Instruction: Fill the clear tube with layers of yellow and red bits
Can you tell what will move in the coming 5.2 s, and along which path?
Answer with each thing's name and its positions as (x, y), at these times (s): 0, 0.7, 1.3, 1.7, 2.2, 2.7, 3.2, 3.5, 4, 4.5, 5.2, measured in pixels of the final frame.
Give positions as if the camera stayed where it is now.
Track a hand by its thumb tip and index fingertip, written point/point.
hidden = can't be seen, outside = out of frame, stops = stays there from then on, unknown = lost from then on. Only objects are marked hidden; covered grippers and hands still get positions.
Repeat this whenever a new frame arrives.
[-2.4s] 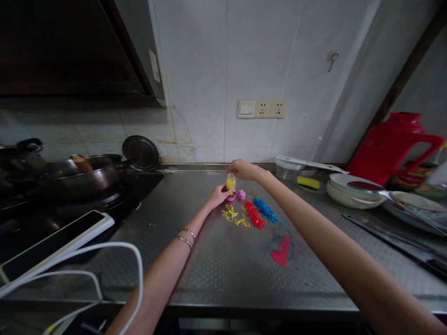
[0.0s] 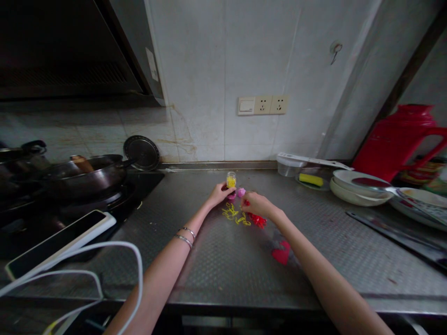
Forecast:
small bunch of yellow rubber bands: (241, 220) (241, 220) (241, 219) (243, 214) (238, 172) (230, 171) (231, 174) (231, 175) (231, 179) hidden hidden
right hand: (245, 208)/(244, 208) (250, 225)/(240, 212) (247, 217)/(242, 220) (247, 213)/(242, 217) (240, 174)/(238, 174) (233, 172)/(230, 171) (234, 173)/(232, 172) (234, 173)/(234, 171) (232, 170)/(234, 171) (244, 198)/(241, 197) (241, 201)/(238, 203)

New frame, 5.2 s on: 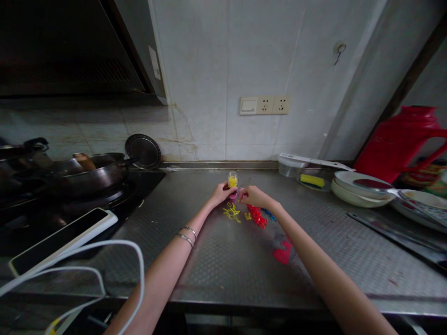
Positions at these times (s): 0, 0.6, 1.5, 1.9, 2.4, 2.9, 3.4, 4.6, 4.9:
small bunch of yellow rubber bands: (248, 216) (248, 216) (246, 220) (245, 220) (241, 215) (238, 217) (237, 215) (233, 197) (236, 170)
right hand: (242, 201)/(239, 202) (252, 209)/(246, 211) (248, 207)/(243, 209) (252, 221)/(244, 217) (245, 210)/(237, 208) (242, 215)/(235, 211) (238, 214)/(235, 217) (238, 199)/(233, 199) (240, 172)/(236, 169)

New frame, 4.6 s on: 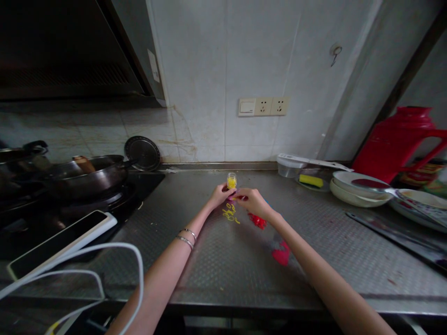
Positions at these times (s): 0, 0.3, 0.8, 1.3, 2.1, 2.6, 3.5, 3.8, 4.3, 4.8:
small bunch of yellow rubber bands: (233, 198) (235, 171) (231, 176) hidden hidden hidden hidden hidden hidden hidden
bunch of yellow rubber bands: (229, 212) (229, 212) (229, 212) (229, 212) (228, 213) (227, 213) (227, 211) (228, 209) (234, 178) (231, 174)
right hand: (238, 200)/(232, 200) (239, 173)/(235, 170) (232, 173)/(230, 175) (237, 199)/(235, 202) (236, 205)/(229, 206) (226, 215)/(226, 207) (233, 212)/(224, 211) (234, 210)/(225, 208) (235, 182)/(233, 174) (233, 174)/(229, 169)

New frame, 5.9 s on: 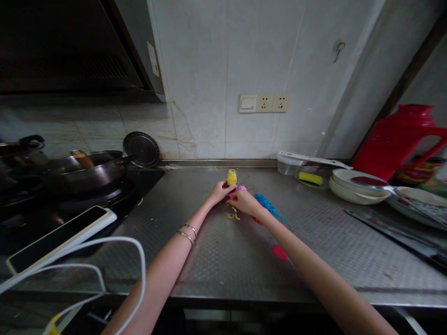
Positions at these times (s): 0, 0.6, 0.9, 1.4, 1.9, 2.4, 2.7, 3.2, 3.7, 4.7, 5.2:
small bunch of yellow rubber bands: (233, 213) (234, 213) (233, 213) (232, 214) (230, 214) (236, 215) (236, 217) (233, 216) (237, 182) (231, 173) hidden
right hand: (230, 202)/(232, 204) (236, 200)/(236, 200) (238, 207)/(236, 209) (235, 214)/(229, 209) (235, 216)/(227, 214) (241, 210)/(234, 211) (239, 218)/(236, 217) (240, 217)/(233, 217) (239, 184)/(236, 182) (228, 166)/(231, 173) unknown

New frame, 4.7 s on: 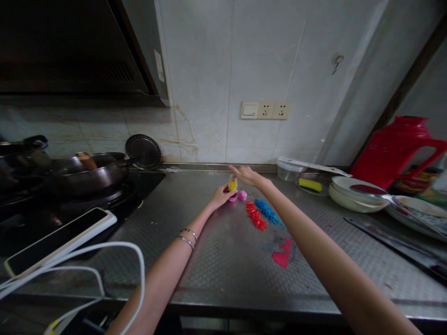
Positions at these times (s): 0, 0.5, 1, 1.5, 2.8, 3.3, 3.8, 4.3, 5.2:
small bunch of red rubber bands: hidden hidden hidden (255, 216) (257, 215) (259, 220) (260, 219) (263, 216) (246, 169)
left hand: (237, 191)/(236, 189) (237, 191)/(236, 189) (237, 192)/(236, 189) (239, 195)/(237, 189) (261, 222)/(263, 214) (263, 226)/(267, 225) (264, 223)/(263, 223) (266, 216)/(265, 215) (247, 173)/(247, 170)

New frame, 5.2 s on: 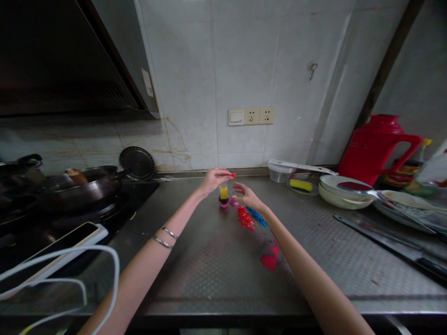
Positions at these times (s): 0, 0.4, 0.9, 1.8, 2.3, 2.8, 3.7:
small bunch of red rubber bands: (233, 175) (224, 174) (225, 177) (224, 184) stops
single red rubber band: hidden hidden hidden hidden (210, 216) (211, 217) (218, 180)
left hand: (232, 179)/(233, 176) (224, 176)/(225, 174) (225, 180)/(225, 178) (225, 183)/(226, 182) (222, 180)/(223, 180) (207, 217)/(211, 216) (217, 180)/(217, 182)
right hand: (233, 199)/(233, 183) (220, 201)/(224, 185) (223, 199)/(224, 192) stops

